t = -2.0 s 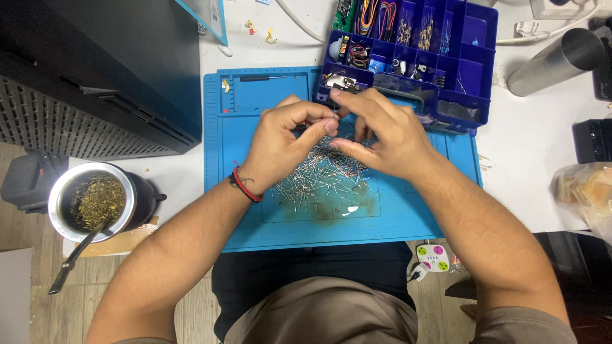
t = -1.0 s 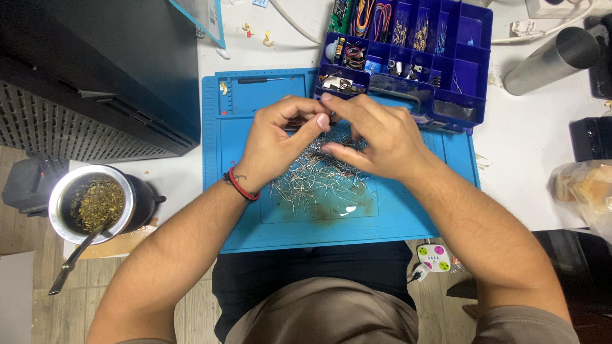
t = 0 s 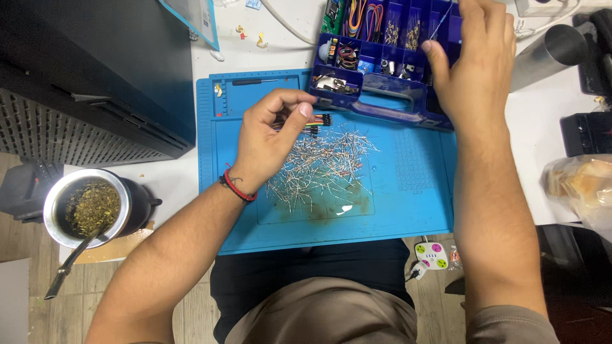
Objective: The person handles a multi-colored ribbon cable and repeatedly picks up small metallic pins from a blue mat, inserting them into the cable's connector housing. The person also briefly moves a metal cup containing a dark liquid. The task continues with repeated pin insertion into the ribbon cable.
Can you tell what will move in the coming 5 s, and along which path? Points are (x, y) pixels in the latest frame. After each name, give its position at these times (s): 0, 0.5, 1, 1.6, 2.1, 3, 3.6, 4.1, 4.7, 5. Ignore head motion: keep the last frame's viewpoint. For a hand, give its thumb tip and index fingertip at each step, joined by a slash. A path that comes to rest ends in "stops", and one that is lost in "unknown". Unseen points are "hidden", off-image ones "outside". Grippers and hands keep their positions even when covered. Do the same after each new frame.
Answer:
small resistor with wire leads: hidden hidden hidden hidden hidden (314, 142) (327, 120) (329, 125) (328, 128) (331, 123)
left hand: (309, 108)/(313, 103) (306, 104)/(310, 101) (303, 103)/(307, 98) (299, 98)/(307, 92) (300, 100)/(308, 94) (310, 109)/(316, 100) (324, 125)/(330, 115) (329, 132)/(332, 121) (330, 133)/(326, 126) (331, 131)/(326, 118)
right hand: (428, 44)/outside (438, 46)/outside (390, 72)/(428, 15) (315, 163)/(315, 145) (309, 162)/(312, 154) (319, 144)/(320, 142) (333, 119)/(333, 109) (330, 120)/(330, 106) (330, 122)/(331, 118) (335, 121)/(333, 116)

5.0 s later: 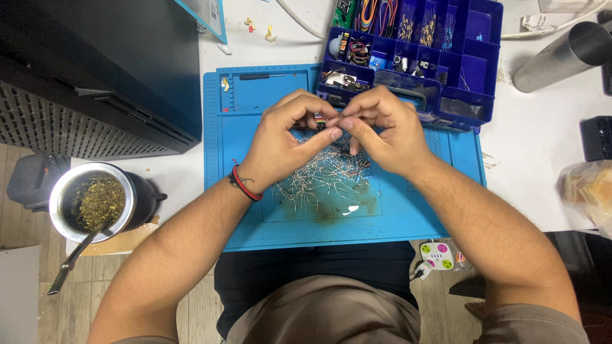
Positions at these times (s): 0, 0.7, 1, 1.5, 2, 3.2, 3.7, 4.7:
small resistor with wire leads: (339, 121) (339, 120) (338, 120) (340, 120) (340, 120) (338, 126) (338, 132) (352, 109)
left hand: (339, 129)/(335, 116) (335, 121)/(334, 117) (335, 121)/(333, 119) (332, 119)/(333, 121) (338, 123)/(334, 118) (334, 120)/(332, 119) (336, 124)/(333, 126) (335, 118)/(334, 99)
right hand: (344, 120)/(342, 114) (346, 117)/(346, 117) (340, 126)/(344, 116) (343, 117)/(341, 115) (350, 115)/(345, 116) (337, 126)/(341, 124) (339, 129)/(340, 129) (360, 105)/(362, 106)

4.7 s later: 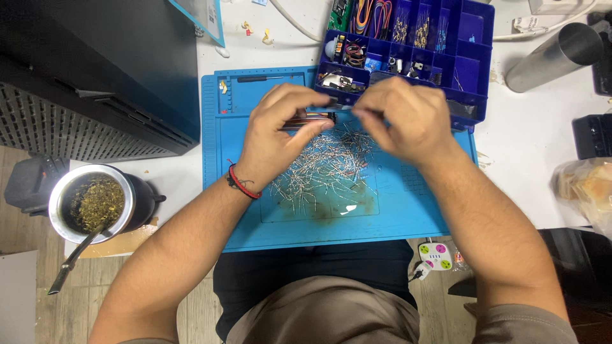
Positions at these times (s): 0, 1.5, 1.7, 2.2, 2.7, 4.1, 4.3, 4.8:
left hand: (332, 117)/(331, 98) (330, 157)/(331, 154) (328, 152)/(325, 152) (329, 134)/(328, 134) (330, 134)/(332, 128) (317, 143)/(318, 150) (316, 152)/(315, 159) (311, 140)/(310, 151)
right hand: (356, 104)/(358, 105) (394, 69)/(393, 74) (379, 86)/(380, 90) (339, 134)/(343, 131) (342, 124)/(351, 124) (343, 153)/(343, 154) (344, 156)/(345, 156) (339, 154)/(338, 151)

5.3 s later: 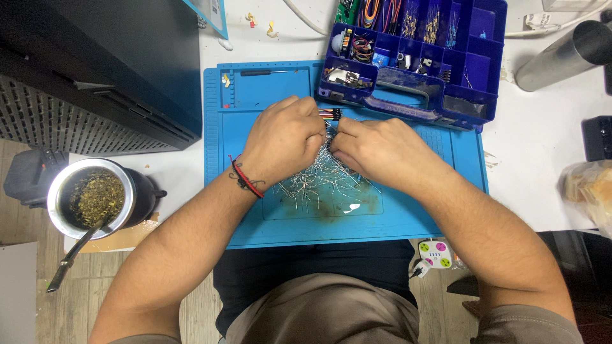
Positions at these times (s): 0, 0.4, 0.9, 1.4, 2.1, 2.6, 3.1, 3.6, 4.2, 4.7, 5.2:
small component with thin metal leads: hidden hidden (337, 126) (336, 114) (341, 113) (341, 115) (340, 115) (351, 101) (498, 13) (489, 19) hidden
left hand: (315, 127)/(314, 140) (314, 127)/(312, 141) (331, 132)/(340, 116) (333, 115)/(334, 108) (333, 113)/(337, 99) (334, 112)/(339, 107) (334, 118)/(337, 110) (333, 114)/(341, 101) (331, 113)/(335, 111) (331, 113)/(335, 113) (300, 114)/(327, 112)
right hand: (339, 149)/(343, 150) (336, 155)/(343, 151) (338, 129)/(344, 127) (341, 121)/(340, 114) (349, 112)/(362, 112) (341, 126)/(350, 114) (343, 116)/(345, 110) (365, 96)/(364, 95) (499, 21)/(503, 30) (494, 24)/(497, 30) (495, 25)/(494, 26)

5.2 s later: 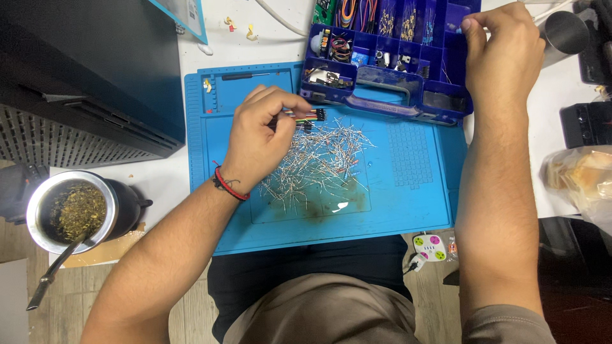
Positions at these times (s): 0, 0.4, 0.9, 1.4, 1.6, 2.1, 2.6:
left hand: (282, 117)/(308, 113) (283, 123)/(290, 116) (310, 146)/(301, 132) (293, 135)/(294, 138) (294, 134)/(293, 136) (304, 139)/(299, 137) (293, 137)/(299, 131)
right hand: (469, 20)/(469, 22) outside/(484, 20) (384, 72)/(380, 72) (346, 136)/(345, 130) (347, 139)/(342, 123) (340, 144)/(338, 127) (335, 151)/(326, 144)

